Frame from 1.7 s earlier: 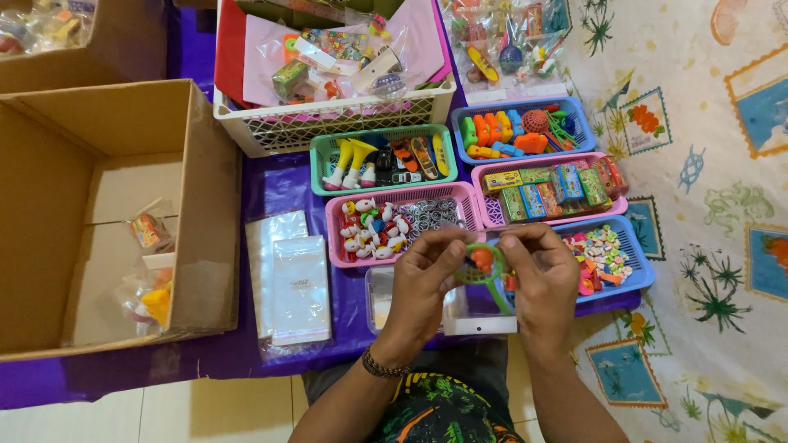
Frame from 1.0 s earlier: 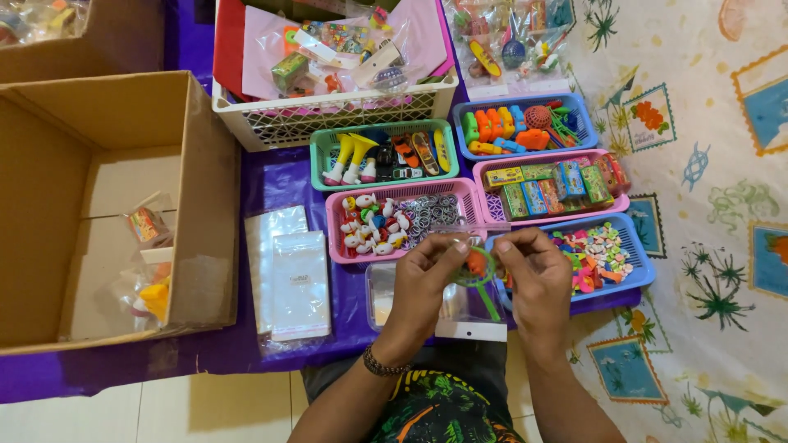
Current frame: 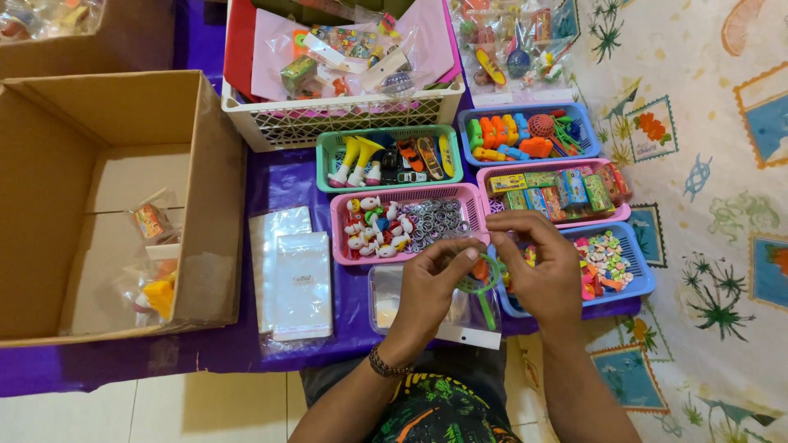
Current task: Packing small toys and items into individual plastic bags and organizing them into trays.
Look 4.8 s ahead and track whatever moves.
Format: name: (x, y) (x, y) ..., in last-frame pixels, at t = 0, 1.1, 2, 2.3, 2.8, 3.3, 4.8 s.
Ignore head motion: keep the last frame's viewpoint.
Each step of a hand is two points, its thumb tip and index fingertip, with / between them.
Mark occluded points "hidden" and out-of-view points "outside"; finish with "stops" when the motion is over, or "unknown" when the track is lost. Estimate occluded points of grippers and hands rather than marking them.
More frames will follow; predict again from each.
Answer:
clear plastic bag with green toy racket and orange toy: (475, 283) (467, 287) (463, 290) (466, 291) (455, 276) (449, 289) (451, 301)
left hand: (483, 251)/(481, 241) (476, 254)/(475, 247) (472, 256)/(471, 247) (476, 252)/(475, 243) (448, 245)/(454, 232) (456, 263)/(447, 239) (419, 272)/(413, 258)
right hand: (492, 233)/(489, 227) (484, 238)/(485, 241) (480, 244)/(481, 247) (484, 236)/(486, 239) (566, 260)/(573, 255) (510, 284)/(507, 262) (480, 254)/(474, 253)

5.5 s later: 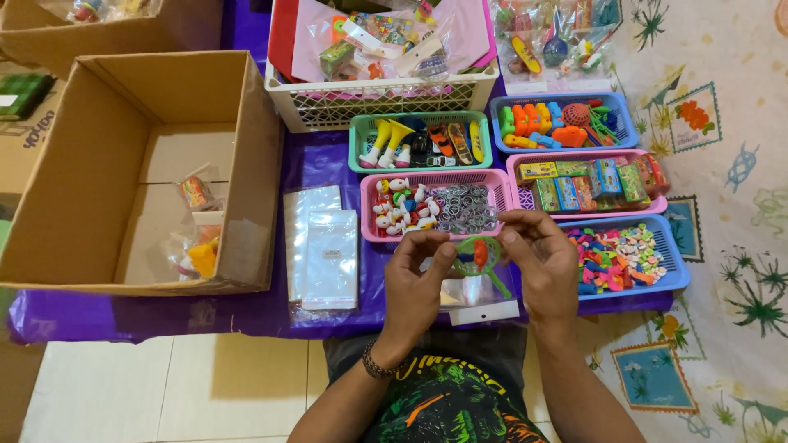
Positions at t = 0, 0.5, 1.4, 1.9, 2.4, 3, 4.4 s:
clear plastic bag with green toy racket and orange toy: (478, 269) (472, 269) (479, 273) (483, 288) (502, 296) (507, 273) (440, 267)
left hand: (454, 243)/(449, 236) (441, 235)/(437, 238) (453, 243)/(452, 224) (455, 268)/(456, 265) (458, 279)/(463, 307) (463, 259)/(475, 271) (426, 251)/(415, 251)
right hand: (505, 231)/(505, 219) (508, 229)/(505, 228) (515, 230)/(513, 224) (526, 270)/(531, 278) (557, 298)/(562, 299) (603, 243)/(597, 246) (489, 261)/(482, 228)

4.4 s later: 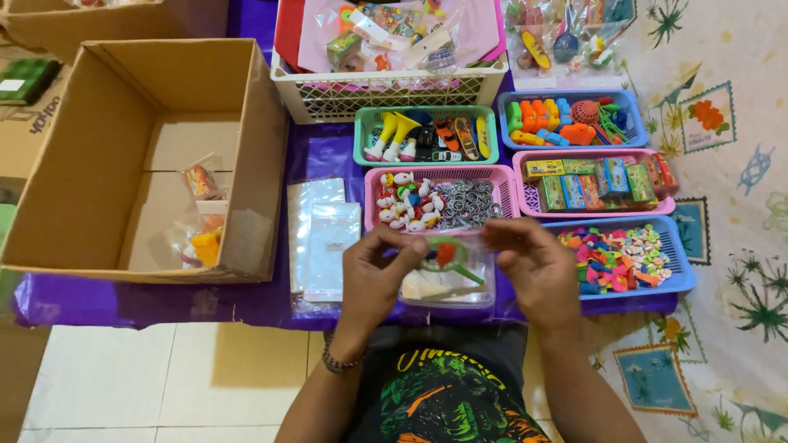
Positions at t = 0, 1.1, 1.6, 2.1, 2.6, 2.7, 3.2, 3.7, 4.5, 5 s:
clear plastic bag with green toy racket and orange toy: (446, 262) (368, 242) (232, 230) (188, 217) (171, 227) (169, 228) (179, 218) (183, 205) (179, 196) (174, 192)
left hand: (432, 246)/(421, 245) (325, 224)/(341, 210) (176, 253)/(155, 220) (208, 244)/(202, 240) (122, 215)/(121, 207) (108, 215)/(116, 208) (136, 219)/(134, 215) (153, 223)/(143, 201) (171, 223)/(147, 202) (160, 218)/(134, 199)
right hand: (496, 258)/(490, 224) (405, 257)/(398, 224) (274, 215)/(261, 206) (232, 212)/(222, 199) (202, 208)/(183, 197) (199, 202)/(178, 179) (187, 182)/(176, 163) (195, 165)/(193, 152) (200, 154)/(194, 141) (197, 149)/(191, 133)

